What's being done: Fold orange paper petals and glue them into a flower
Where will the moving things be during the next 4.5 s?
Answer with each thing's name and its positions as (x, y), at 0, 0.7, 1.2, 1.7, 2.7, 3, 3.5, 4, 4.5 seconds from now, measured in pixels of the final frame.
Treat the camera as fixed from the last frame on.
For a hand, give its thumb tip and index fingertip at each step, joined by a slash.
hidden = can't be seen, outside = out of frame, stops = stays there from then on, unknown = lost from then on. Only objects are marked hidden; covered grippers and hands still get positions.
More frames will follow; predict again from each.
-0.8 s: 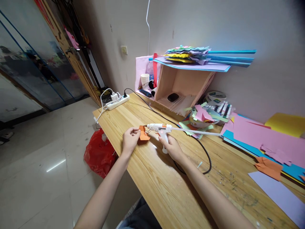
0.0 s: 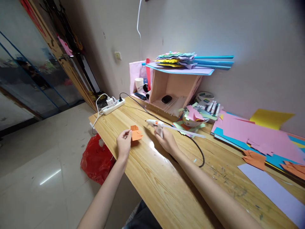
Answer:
folded orange paper petal: (136, 134) (209, 165) (227, 167) (222, 166) (218, 167) (222, 174) (223, 173) (220, 172) (221, 173)
left hand: (132, 132)/(132, 131) (208, 156)/(206, 155) (235, 177)/(228, 176) (226, 172)/(223, 172) (228, 173)/(223, 174) (229, 182)/(223, 183) (228, 178)/(221, 180) (225, 176)/(219, 178) (222, 176)/(215, 179)
right hand: (155, 133)/(155, 134) (222, 165)/(217, 163) (242, 172)/(238, 168) (238, 180)/(229, 166) (234, 181)/(223, 168) (228, 178)/(227, 172) (229, 175)/(226, 177) (230, 174)/(224, 175) (230, 174)/(223, 175)

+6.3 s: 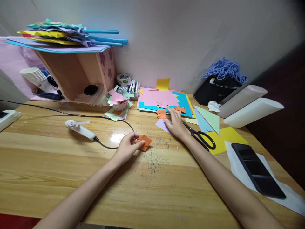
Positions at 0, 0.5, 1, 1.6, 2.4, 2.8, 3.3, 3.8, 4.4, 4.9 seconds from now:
folded orange paper petal: (145, 142) (145, 143) (143, 141) (144, 144) (142, 153) (142, 153) (142, 152) (149, 131) stops
orange paper flower: (180, 109) (180, 109) (177, 110) (170, 116) (159, 135) (145, 141) (138, 134) (130, 130) (136, 133) (139, 134)
left hand: (145, 141)/(143, 139) (146, 142)/(142, 136) (144, 139)/(141, 134) (145, 143)/(143, 136) (139, 132)/(148, 137) (143, 141)/(147, 138) (134, 131)/(139, 131) (132, 128)/(132, 128) (136, 131)/(135, 131) (138, 133)/(135, 134)
right hand: (164, 120)/(165, 109) (162, 120)/(160, 118) (177, 116)/(174, 116) (169, 117)/(171, 107) (161, 136)/(160, 130) (153, 134)/(151, 129) (147, 150)/(146, 145) (150, 135)/(149, 134) (146, 136)/(149, 138) (148, 133)/(149, 135)

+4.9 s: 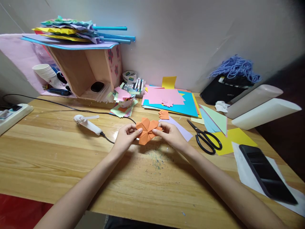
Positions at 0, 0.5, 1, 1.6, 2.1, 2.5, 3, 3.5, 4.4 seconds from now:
white hot glue gun: (87, 124) (87, 124) (87, 124) (87, 124) (87, 124) (87, 124) (87, 126) (107, 129) (104, 139)
orange paper flower: (145, 130) (146, 135) (146, 136) (146, 137) (116, 149) (88, 154) stops
left hand: (144, 130)/(140, 131) (143, 128)/(145, 128) (144, 130)/(145, 129) (146, 133)/(146, 131) (117, 152)/(118, 149) (83, 162)/(88, 160) (87, 163)/(87, 163) (87, 164)/(89, 164) (89, 161)/(90, 162)
right hand: (154, 130)/(154, 132) (154, 129)/(156, 135) (154, 130)/(157, 136) (153, 131)/(156, 136) (154, 131)/(148, 136) (117, 137)/(119, 140) (89, 133)/(92, 133) (107, 139)/(114, 141) (105, 149)/(119, 149)

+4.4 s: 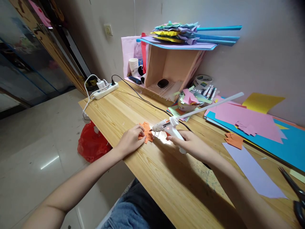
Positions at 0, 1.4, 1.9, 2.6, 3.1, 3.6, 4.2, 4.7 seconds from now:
white hot glue gun: (170, 128) (167, 130) (166, 130) (165, 130) (166, 131) (173, 125) (174, 123) (160, 109)
right hand: (168, 136)/(177, 144) (166, 138)/(169, 147) (166, 136)/(168, 146) (164, 137)/(168, 147) (163, 137)/(166, 146) (170, 131)/(170, 139) (171, 129)/(171, 137) (157, 116)/(159, 120)

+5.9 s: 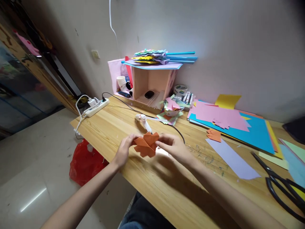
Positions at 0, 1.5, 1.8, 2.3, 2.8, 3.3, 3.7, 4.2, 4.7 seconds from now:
orange paper flower: (146, 144) (190, 139) (190, 136) (193, 137) (194, 138) (195, 137) (192, 134) (196, 138) (199, 142)
folded orange paper petal: (214, 135) (221, 128) (212, 134) (207, 138) (205, 138) (205, 136) (220, 132) (214, 141) (212, 144)
left hand: (133, 134)/(144, 138) (191, 135)/(189, 136) (189, 132)/(189, 133) (192, 134)/(191, 135) (192, 134)/(191, 136) (194, 134)/(192, 134) (190, 130)/(188, 131) (195, 131)/(193, 135) (197, 135)/(193, 139)
right hand: (156, 143)/(151, 143) (222, 130)/(223, 127) (208, 134)/(206, 135) (202, 138)/(199, 139) (205, 133)/(208, 140) (206, 132)/(208, 139) (224, 132)/(222, 132) (220, 140)/(215, 144) (217, 140)/(212, 143)

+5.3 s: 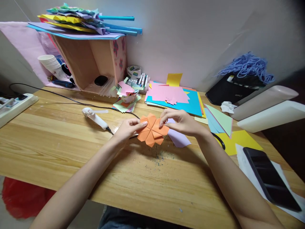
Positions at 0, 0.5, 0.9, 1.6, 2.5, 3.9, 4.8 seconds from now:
orange paper flower: (151, 130) (151, 130) (150, 132) (142, 122) (143, 118) (143, 129) (77, 150)
folded orange paper petal: (160, 128) (160, 128) (157, 129) (146, 116) hidden hidden hidden
left hand: (148, 124)/(143, 129) (149, 126)/(150, 127) (151, 130)/(151, 127) (142, 119)/(144, 116) (146, 121)/(134, 107) (145, 130)/(139, 116) (71, 150)/(77, 149)
right hand: (164, 124)/(161, 129) (164, 123)/(160, 127) (161, 124)/(156, 126) (150, 128)/(150, 120) (150, 124)/(149, 120) (146, 130)/(145, 124) (94, 132)/(97, 122)

